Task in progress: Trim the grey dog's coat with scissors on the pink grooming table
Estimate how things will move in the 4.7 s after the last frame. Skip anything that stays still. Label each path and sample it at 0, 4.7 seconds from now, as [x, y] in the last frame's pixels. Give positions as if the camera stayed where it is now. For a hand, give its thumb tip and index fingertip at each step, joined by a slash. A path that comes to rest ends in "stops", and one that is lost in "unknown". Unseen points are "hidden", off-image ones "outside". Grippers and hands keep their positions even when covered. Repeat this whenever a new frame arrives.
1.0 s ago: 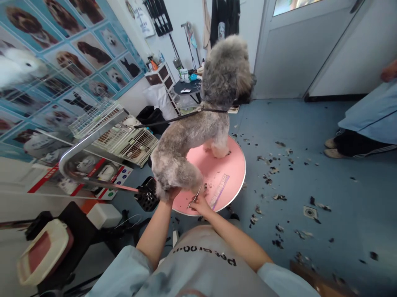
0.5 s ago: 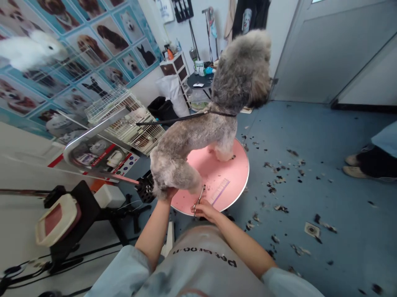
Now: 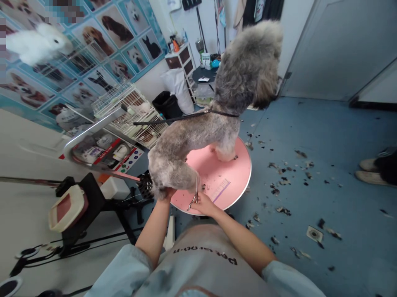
left hand: [160, 176]/[168, 169] [206, 134]/[209, 138]

